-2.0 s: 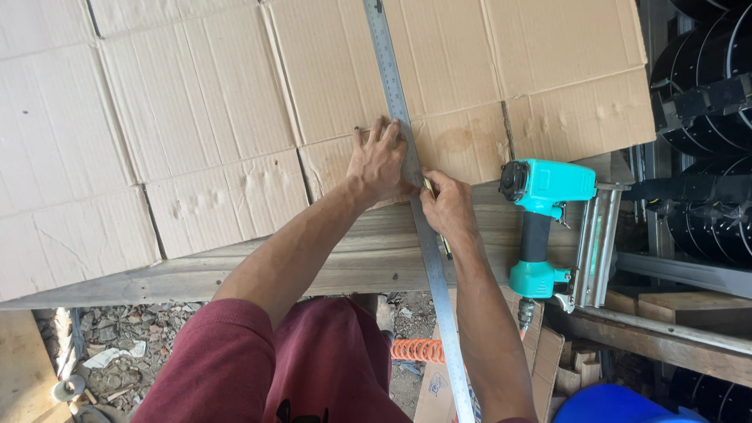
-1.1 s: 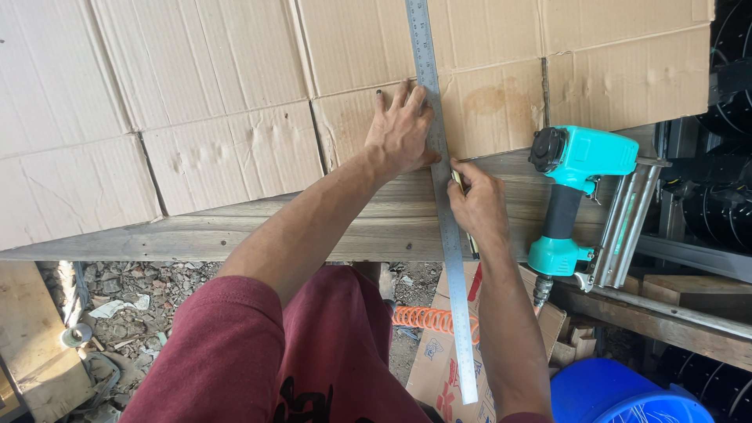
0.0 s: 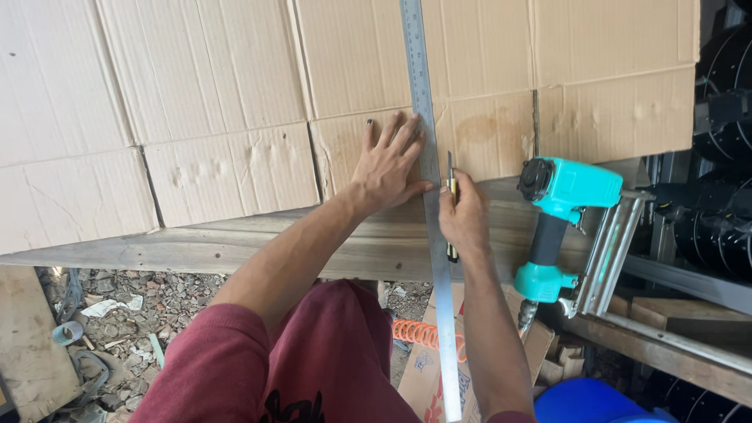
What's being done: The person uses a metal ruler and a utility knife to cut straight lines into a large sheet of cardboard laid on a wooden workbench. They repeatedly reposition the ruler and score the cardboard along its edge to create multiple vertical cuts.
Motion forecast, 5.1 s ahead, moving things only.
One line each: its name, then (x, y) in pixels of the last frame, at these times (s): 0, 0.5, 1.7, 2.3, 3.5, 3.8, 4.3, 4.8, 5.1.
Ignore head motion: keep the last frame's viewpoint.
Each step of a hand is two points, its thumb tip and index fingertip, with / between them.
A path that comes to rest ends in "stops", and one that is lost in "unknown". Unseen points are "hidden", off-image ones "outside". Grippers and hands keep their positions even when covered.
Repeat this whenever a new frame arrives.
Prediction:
yellow utility knife: (452, 194) (460, 114) outside outside outside outside outside outside outside
long metal ruler: (424, 118) (445, 88) (479, 8) stops
left hand: (433, 190)/(423, 138) (451, 177)/(448, 118) outside outside outside outside outside unknown
right hand: (448, 188)/(448, 173) (453, 114)/(457, 97) outside outside outside outside outside outside outside

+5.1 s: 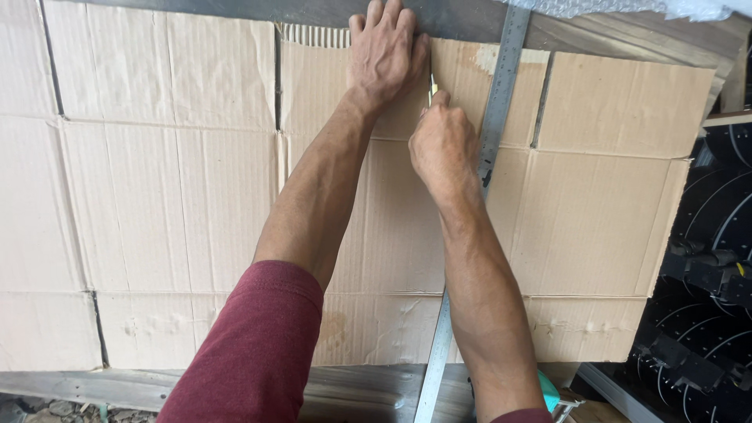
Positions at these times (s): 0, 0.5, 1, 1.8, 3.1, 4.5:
yellow utility knife: (432, 92) (431, 116) (428, 141) (424, 170) (428, 114) (417, 186)
left hand: (426, 37)/(407, 36) (435, 42)/(406, 37) (442, 52)/(404, 38) (431, 53)/(405, 38) (430, 45)/(410, 30) (434, 52)/(419, 36)
right hand: (427, 111)/(439, 109) (424, 136)/(435, 135) (423, 163)/(431, 162) (418, 188)/(425, 191) (431, 142)/(432, 137) (413, 213)/(417, 207)

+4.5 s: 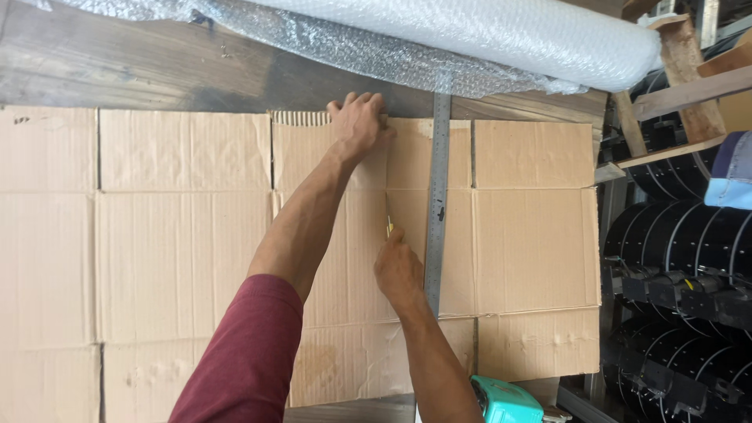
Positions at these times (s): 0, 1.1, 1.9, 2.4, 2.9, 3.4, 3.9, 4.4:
yellow utility knife: (390, 228) (391, 217) (395, 223) (395, 246) (391, 256) stops
left hand: (392, 129)/(380, 119) (389, 172)/(393, 168) (387, 169)/(391, 165) (399, 193)/(389, 168) (396, 194)/(386, 177) (401, 223)/(390, 183) (397, 238)/(386, 212) (378, 242)/(384, 215)
right hand: (390, 250)/(393, 246) (391, 233)/(395, 232) (400, 253)/(399, 241) (399, 277)/(397, 268) (398, 290)/(396, 278) (396, 289)/(392, 281) (399, 286)/(392, 278) (396, 278)/(395, 273)

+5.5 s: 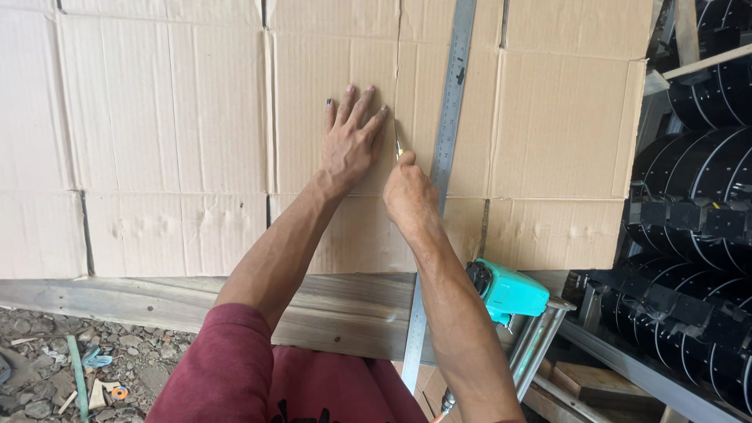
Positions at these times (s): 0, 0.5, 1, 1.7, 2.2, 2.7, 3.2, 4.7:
yellow utility knife: (401, 154) (402, 163) (400, 180) (397, 195) (400, 207) (398, 222) (398, 229) (395, 262)
left hand: (383, 132)/(386, 110) (383, 130)/(384, 109) (389, 133)/(386, 110) (390, 171)/(384, 136) (386, 180)/(384, 150) (388, 188)/(387, 157) (385, 207)/(386, 180) (382, 206)/(384, 181)
right hand: (404, 175)/(402, 171) (405, 189)/(402, 181) (408, 208)/(402, 199) (403, 222)/(400, 214) (404, 228)/(404, 224) (402, 247)/(400, 240) (404, 257)/(402, 247) (403, 294)/(400, 281)

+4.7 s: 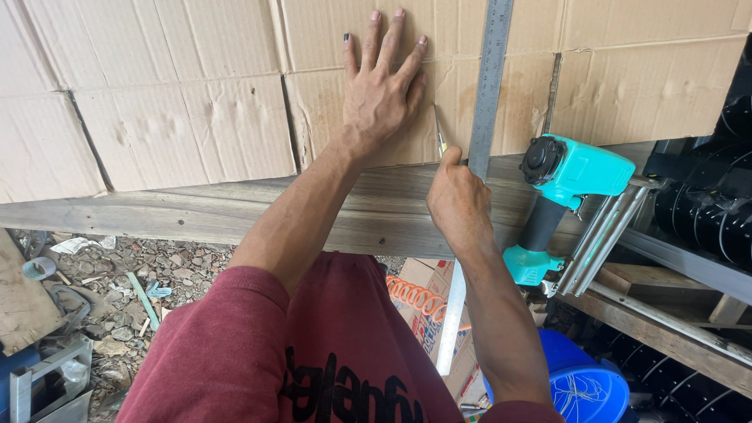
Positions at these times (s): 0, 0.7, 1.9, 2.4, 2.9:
yellow utility knife: (443, 148) (441, 157) (443, 196) (445, 204) (447, 207)
left hand: (425, 75)/(425, 40) (428, 125)/(422, 80) (428, 128)/(419, 83) (418, 170)/(427, 103) (422, 169)/(426, 97)
right hand: (455, 183)/(450, 170) (450, 190)/(448, 176) (453, 226)/(449, 218) (454, 231)/(453, 222) (443, 226)/(455, 225)

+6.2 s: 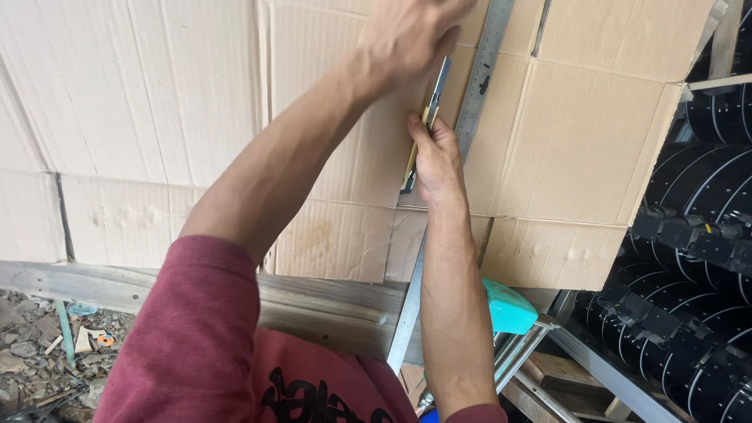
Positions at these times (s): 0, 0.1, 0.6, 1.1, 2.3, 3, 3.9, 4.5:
yellow utility knife: (427, 123) (426, 124) (427, 146) (431, 161) (425, 191) (438, 206) (430, 201) (411, 195)
large flattened cardboard sheet: (170, 94) (171, 97) (173, 94) (172, 98) (171, 101) (170, 99) (165, 90) (144, 82)
left hand: (449, 26)/(463, 14) (434, 81)/(426, 79) (430, 110)/(424, 93) (421, 118)/(416, 113) (414, 113)/(416, 100) (402, 195)/(400, 179) (374, 221)/(372, 177) (337, 298)/(326, 211)
right hand: (411, 116)/(406, 111) (409, 118)/(407, 109) (422, 130)/(415, 120) (439, 140)/(432, 140) (415, 189)/(413, 198) (431, 201)/(417, 202) (393, 202)/(416, 199) (386, 203)/(404, 195)

